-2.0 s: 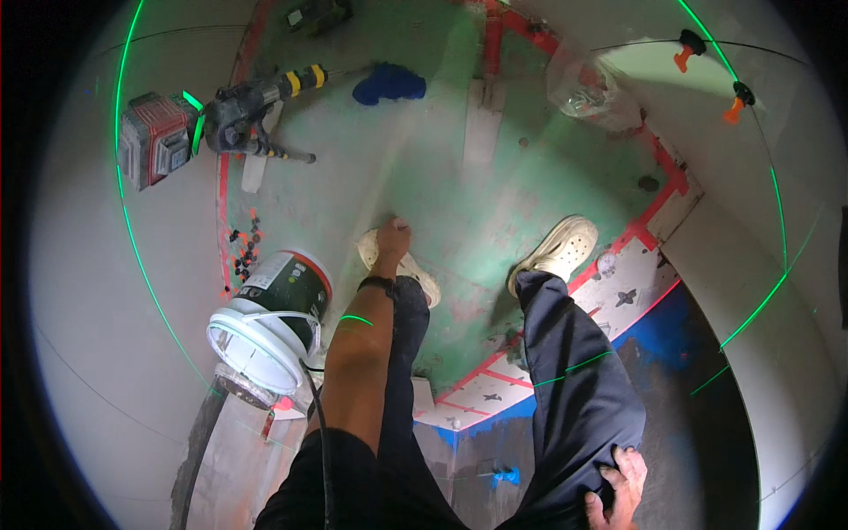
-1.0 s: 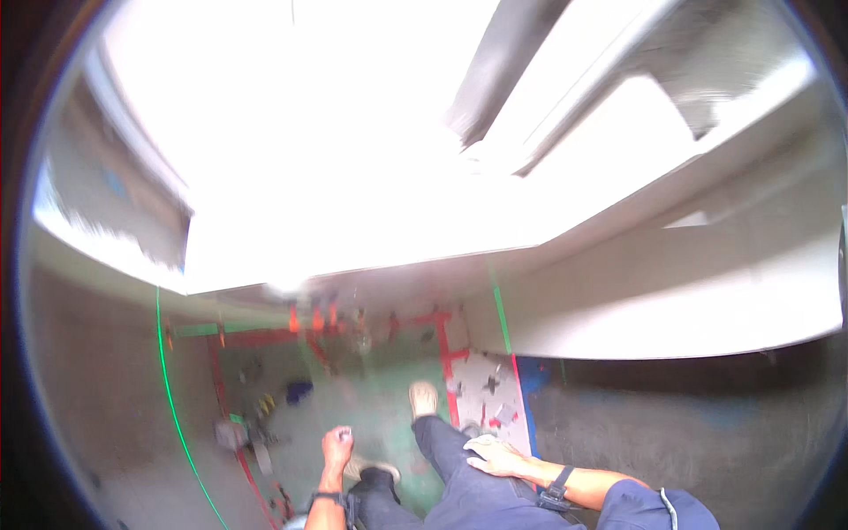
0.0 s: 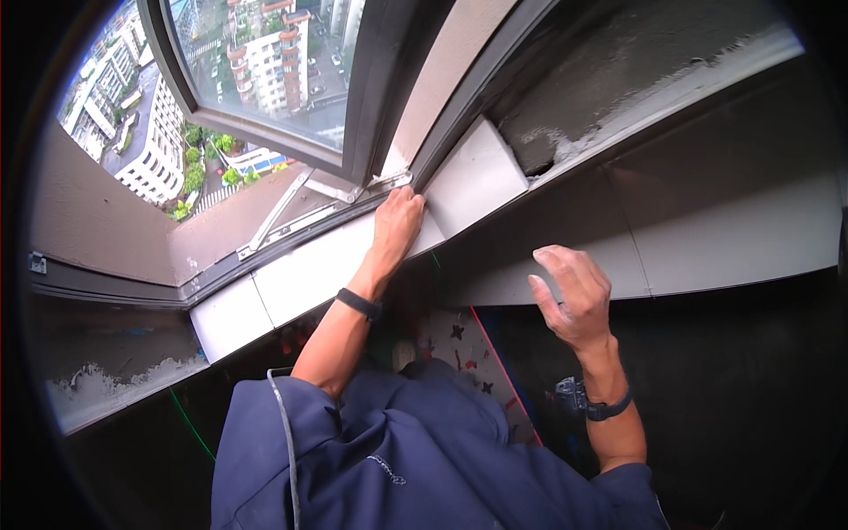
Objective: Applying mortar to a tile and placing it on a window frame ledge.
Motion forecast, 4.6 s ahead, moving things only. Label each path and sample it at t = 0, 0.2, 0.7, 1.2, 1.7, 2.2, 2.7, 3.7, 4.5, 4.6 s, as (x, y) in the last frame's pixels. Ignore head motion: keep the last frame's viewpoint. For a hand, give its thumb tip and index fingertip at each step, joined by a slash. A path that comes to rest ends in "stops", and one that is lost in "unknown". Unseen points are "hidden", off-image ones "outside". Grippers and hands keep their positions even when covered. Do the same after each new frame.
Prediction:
left hand: (420, 207)/(416, 209) (418, 211)/(412, 211) (422, 204)/(415, 208) (418, 218)/(412, 209) (421, 221)/(416, 208) (419, 224)/(412, 213) (416, 253)/(419, 242) (531, 493)/(532, 487) outside outside
right hand: (538, 276)/(543, 253) (529, 253)/(528, 227) (505, 192)/(501, 185) (508, 197)/(503, 183) (503, 203)/(500, 189) (520, 353)/(526, 326) (458, 496)/(465, 491) outside outside outside

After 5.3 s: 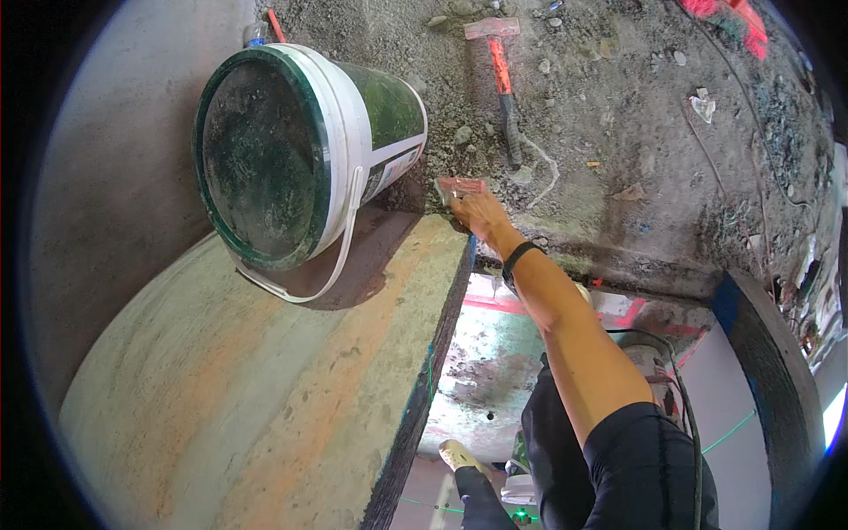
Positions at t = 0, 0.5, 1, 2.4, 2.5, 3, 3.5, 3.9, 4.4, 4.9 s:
left hand: (430, 450)/(427, 445) (413, 462)/(408, 448) outside outside outside outside outside outside stops
right hand: (460, 210)/(461, 208) (531, 284)/(538, 277) outside outside outside outside outside outside outside outside

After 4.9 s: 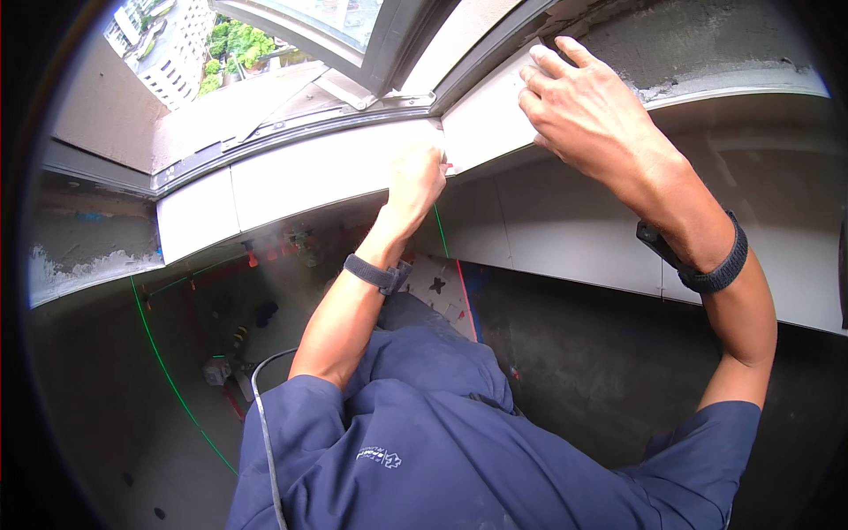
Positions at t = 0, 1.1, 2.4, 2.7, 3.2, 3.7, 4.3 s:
small white cut tile: (493, 110) (510, 98) stops
left hand: (444, 165)/(439, 164) (446, 169)/(437, 149) (455, 177)/(471, 113) (457, 174)/(477, 113) (457, 177)/(477, 116) (431, 155)/(429, 127) (441, 155)/(436, 128)
right hand: (549, 124)/(545, 96) (575, 165)/(569, 124) (608, 147)/(604, 120) (586, 160)/(583, 122) (555, 180)/(566, 141) (562, 180)/(571, 153) (559, 180)/(569, 154)

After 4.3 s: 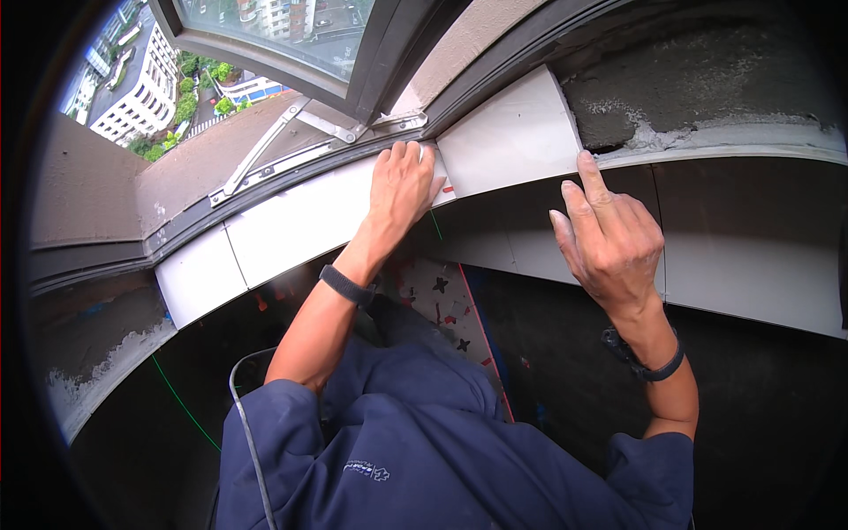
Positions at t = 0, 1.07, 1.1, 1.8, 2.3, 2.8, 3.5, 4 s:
small white cut tile: (510, 134) (510, 134) (510, 134) (533, 130) (531, 130) (528, 137) stops
left hand: (438, 178)/(430, 150) (426, 201)/(418, 174) (429, 200)/(422, 173) (485, 189)/(519, 131) (482, 185)/(530, 146) (476, 193)/(506, 141) (443, 194)/(442, 161) (441, 191)/(440, 165)
right hand: (566, 214)/(577, 190) (559, 273)/(569, 240) (550, 281)/(560, 251) (477, 336)/(485, 318) (457, 338)/(464, 319) (457, 335)/(464, 317) (436, 327)/(440, 312) (437, 329)/(440, 315)

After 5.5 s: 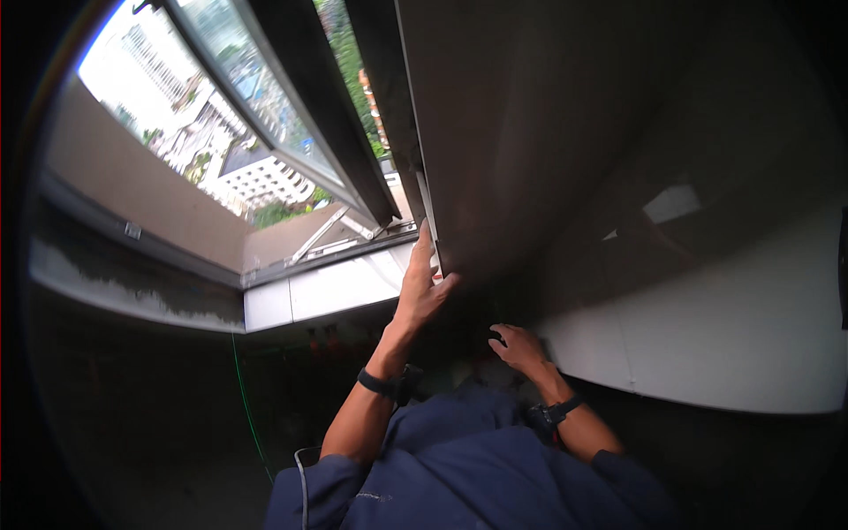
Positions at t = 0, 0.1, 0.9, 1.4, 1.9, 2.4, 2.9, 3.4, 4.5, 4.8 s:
small white cut tile: (427, 209) (422, 209) (428, 211) (443, 219) (447, 225) (455, 230) (457, 233) (456, 231) (440, 216) (435, 220)
left hand: (458, 278)/(424, 223) (461, 267)/(421, 218) (484, 256)/(419, 203) (496, 258)/(434, 214) (496, 264)/(442, 216) (492, 268)/(446, 217) (490, 271)/(447, 219) (491, 268)/(443, 217) (476, 254)/(426, 202) (460, 259)/(425, 208)
right hand: (491, 343)/(494, 329) (495, 339)/(497, 326) (489, 350)/(489, 337) (502, 317)/(509, 307) (505, 281)/(517, 265) (509, 274)/(521, 260) (507, 277)/(520, 261) (508, 279)/(521, 266) (478, 269)/(484, 254) (485, 280)/(490, 264)

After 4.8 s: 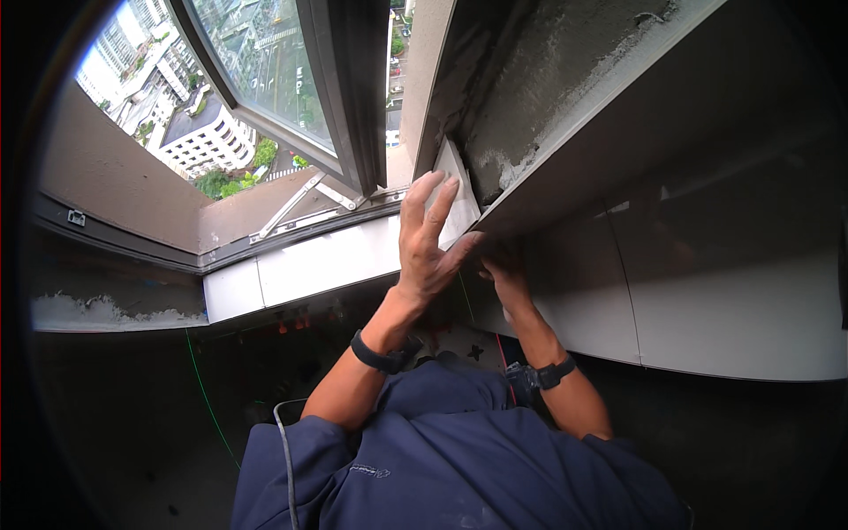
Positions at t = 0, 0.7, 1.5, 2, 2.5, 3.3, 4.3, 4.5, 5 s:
small white cut tile: (458, 192) (457, 172) stops
left hand: (478, 236)/(453, 179) (468, 221)/(475, 185) (474, 221)/(482, 188) (472, 221)/(481, 189) (463, 222)/(482, 189) (464, 222)/(483, 191) (471, 216)/(486, 190) (471, 215)/(486, 191) (465, 217)/(483, 185)
right hand: (483, 255)/(485, 238) (468, 270)/(477, 247) (445, 250)/(454, 261) (444, 251)/(453, 261) (451, 253)/(458, 264) stops

